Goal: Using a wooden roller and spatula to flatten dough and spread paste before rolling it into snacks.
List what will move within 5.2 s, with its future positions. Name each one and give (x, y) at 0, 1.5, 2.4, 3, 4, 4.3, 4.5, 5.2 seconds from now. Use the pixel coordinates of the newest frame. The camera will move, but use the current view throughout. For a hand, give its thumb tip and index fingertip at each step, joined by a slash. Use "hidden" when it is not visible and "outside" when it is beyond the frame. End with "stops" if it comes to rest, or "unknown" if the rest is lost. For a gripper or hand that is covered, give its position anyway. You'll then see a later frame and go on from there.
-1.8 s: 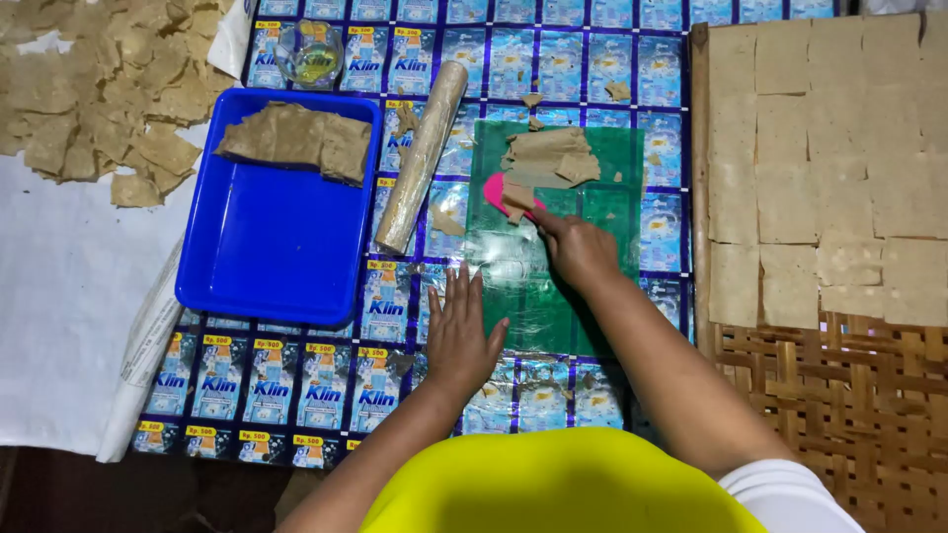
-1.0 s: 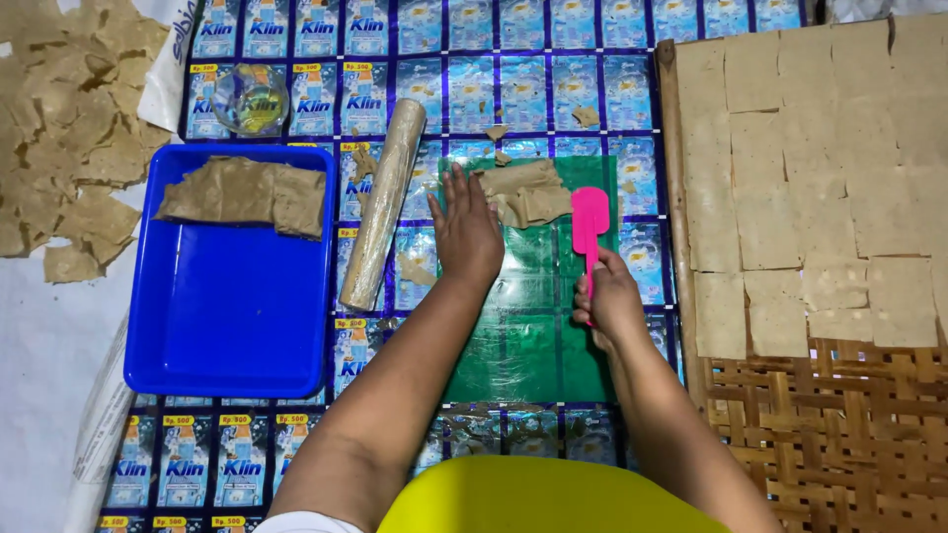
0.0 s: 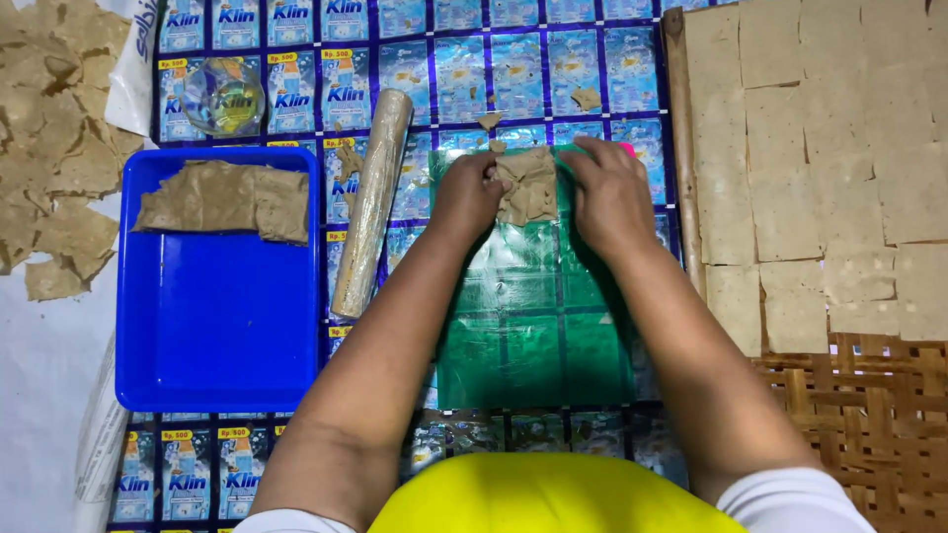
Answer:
wooden rolling pin: (372, 203) (377, 185) (520, 214) (515, 220) (513, 220) (514, 250) (519, 269) (518, 214)
pink spatula: (630, 152) (638, 181) stops
tan dough portion: (524, 185) (523, 212) (522, 224) stops
left hand: (512, 190)/(505, 161) (392, 259)/(346, 204) (472, 199)/(461, 205) (462, 188)/(457, 190) (456, 195)/(448, 153) (467, 252)/(458, 215) (471, 290)/(461, 250) (455, 171)/(437, 129)
right hand: (579, 178)/(558, 159) (562, 242)/(538, 230) (564, 175)/(584, 188) (564, 181)/(578, 181) (551, 178)/(580, 133) (554, 241)/(589, 188) (563, 279)/(596, 227) (558, 160)/(575, 111)

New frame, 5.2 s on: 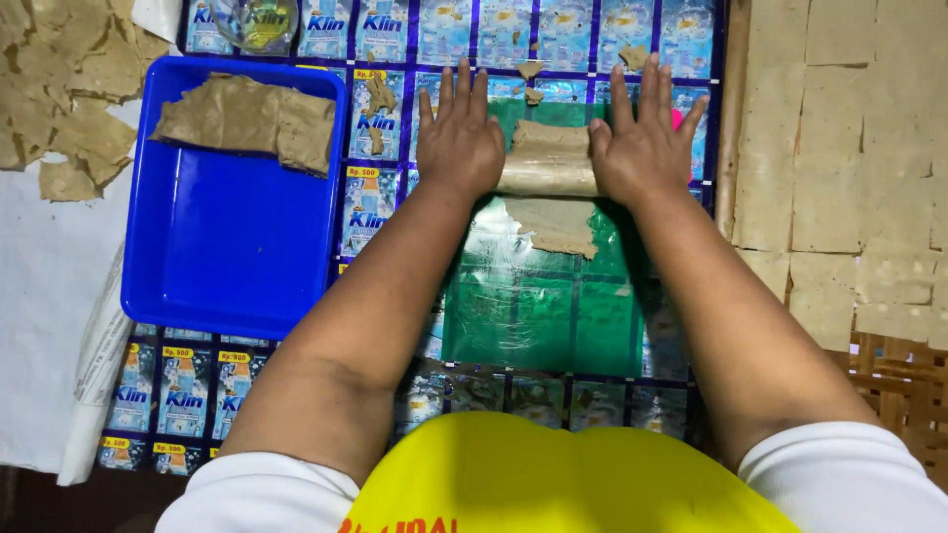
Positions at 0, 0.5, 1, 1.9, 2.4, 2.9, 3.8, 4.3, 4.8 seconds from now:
wooden rolling pin: (547, 175) (542, 200) (539, 239) (539, 241) (539, 231) (534, 245) (545, 193) (526, 251) (521, 279)
left hand: (488, 119)/(475, 73) (497, 170)/(493, 129) (489, 257)/(487, 205) (506, 206)/(490, 174) (499, 189)/(487, 152) (488, 216)/(482, 178) (494, 126)/(481, 76) (484, 231)/(481, 190) (482, 291)/(474, 243)
right hand: (598, 119)/(623, 70) (588, 173)/(626, 128) (583, 264)/(611, 207) (588, 226)/(617, 183) (593, 203)/(620, 161) (587, 228)/(623, 182) (596, 130)/(628, 82) (580, 239)/(613, 191) (561, 299)/(608, 248)

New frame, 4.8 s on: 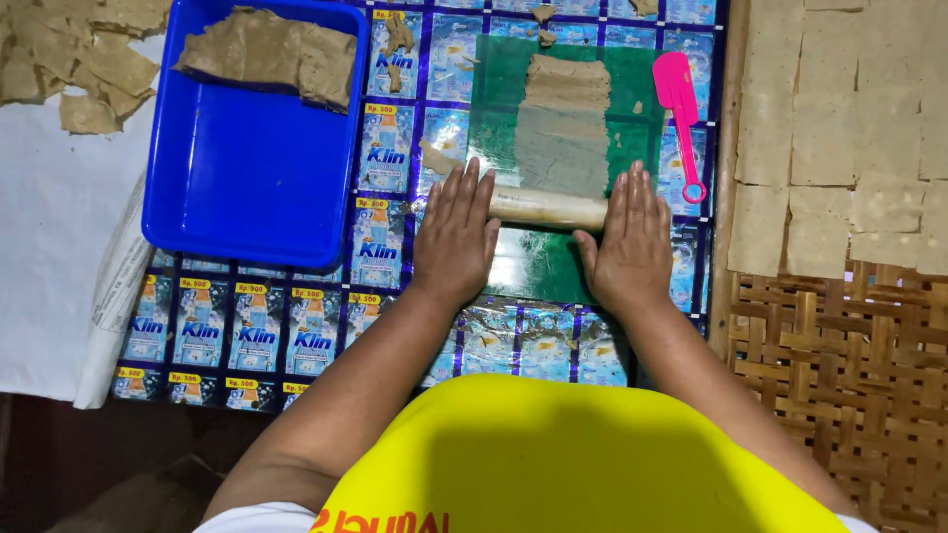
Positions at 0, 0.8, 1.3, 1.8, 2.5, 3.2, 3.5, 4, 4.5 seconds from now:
wooden rolling pin: (536, 209) (537, 217) (545, 150) (549, 132) (554, 170) (541, 199) (451, 95) (450, 85) (450, 85)
pink spatula: (681, 123) (681, 123) (681, 123) (681, 123) (681, 123) (679, 117) (679, 95) (700, 117) (676, 117)
left hand: (498, 219)/(491, 172) (500, 242)/(485, 191) (512, 109)/(500, 66) (513, 74)/(496, 28) (519, 112)/(509, 67) (504, 240)/(486, 203) (472, 179)/(428, 133) (470, 179)/(450, 131) (470, 177)/(450, 130)
right hand: (574, 231)/(621, 177) (578, 253)/(616, 196) (598, 152)/(634, 105) (599, 112)/(634, 64) (610, 115)/(629, 77) (673, 131)/(691, 102) (682, 114)/(694, 88) (682, 127)/(681, 120) (655, 126)/(655, 121)

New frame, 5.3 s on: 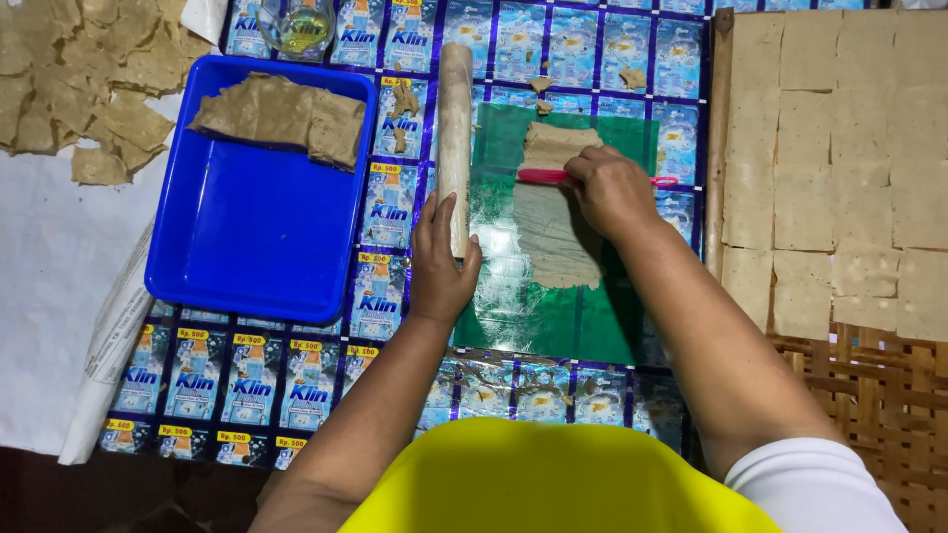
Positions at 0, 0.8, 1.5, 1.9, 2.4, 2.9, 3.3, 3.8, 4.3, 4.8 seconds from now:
pink spatula: (591, 178) (690, 277) (649, 274) (601, 269) (625, 321) (590, 351) (589, 327) (592, 278) (591, 287) (542, 323)
right hand: (576, 190)/(577, 186) (670, 281)/(668, 278) (633, 278)/(631, 277) (585, 274)/(583, 272) (614, 306)/(631, 310) (582, 332)/(597, 330) (585, 307)/(600, 304) (589, 261)/(604, 257) (586, 266)/(601, 265) (536, 305)/(553, 297)

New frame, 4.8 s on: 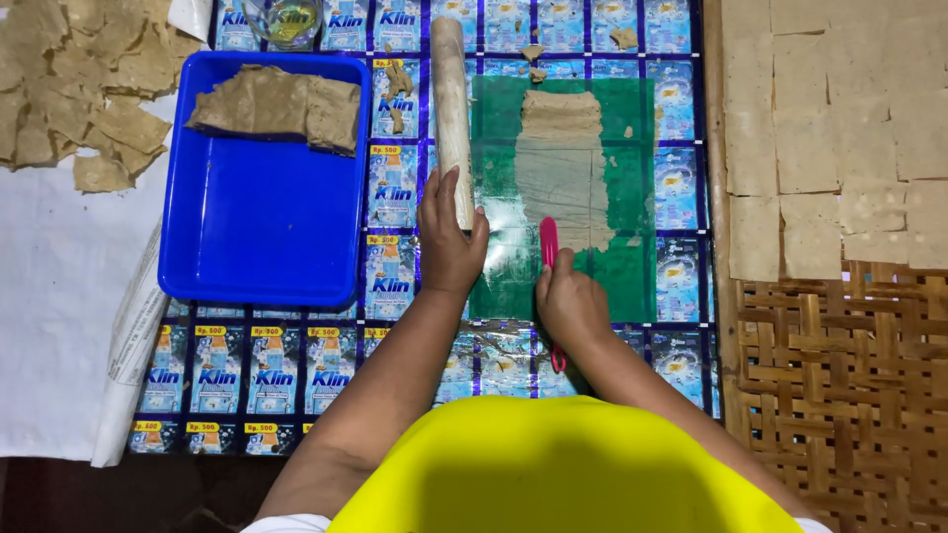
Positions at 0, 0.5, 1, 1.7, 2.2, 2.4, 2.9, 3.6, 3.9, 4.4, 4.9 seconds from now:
pink spatula: (552, 287) (548, 264) (550, 207) (603, 288) (602, 285) (647, 295) (640, 176) (649, 183) (615, 200) (625, 191) (656, 273)
left hand: (478, 211)/(457, 170) (477, 210)/(456, 169) (477, 211)/(456, 170) (481, 214)/(460, 173) (519, 243)/(529, 232) (516, 239)/(524, 234) (512, 233)/(521, 229) (513, 203)/(522, 188) (522, 189)/(530, 185) (522, 178)/(531, 176) (575, 253)/(556, 188)
right hand: (545, 272)/(560, 264) (541, 245)/(555, 243) (545, 189)/(558, 186) (596, 281)/(605, 295) (593, 299)/(584, 258) (640, 310)/(632, 271) (631, 176)/(622, 156) (650, 174)/(651, 179) (613, 191)/(611, 199) (627, 182)/(632, 190) (650, 282)/(632, 263)

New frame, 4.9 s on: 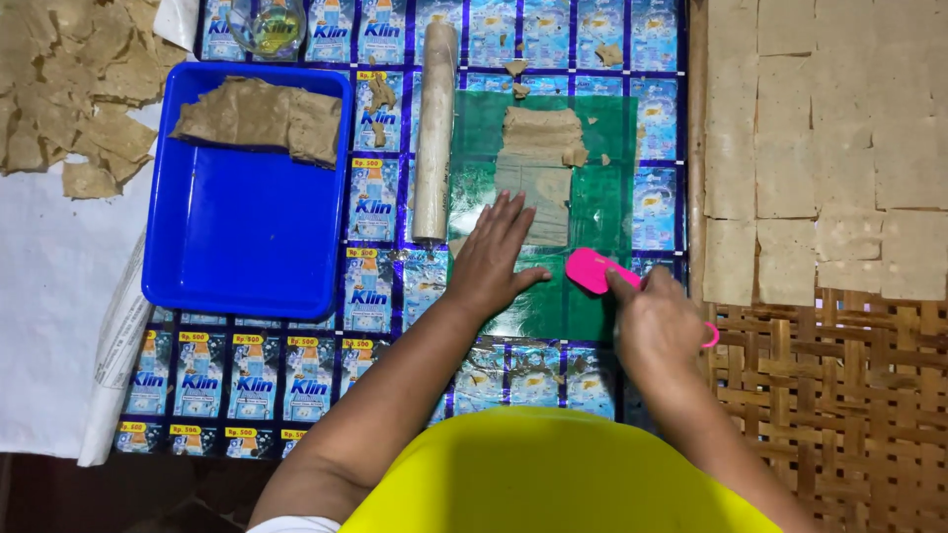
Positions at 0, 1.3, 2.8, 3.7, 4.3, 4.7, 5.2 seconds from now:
pink spatula: (633, 292) (639, 265) (616, 255) stops
thin rectangular dough slice: hidden (549, 182) (655, 269) outside outside outside outside
left hand: (549, 272)/(532, 208) (546, 170)/(551, 166) (614, 236)/(607, 241) (729, 365)/(745, 320) (733, 361)/(745, 318) (732, 360)/(743, 318) (717, 326)/(730, 299)
right hand: (624, 301)/(609, 281) (635, 277)/(616, 255) (720, 282)/(704, 275) outside outside outside outside

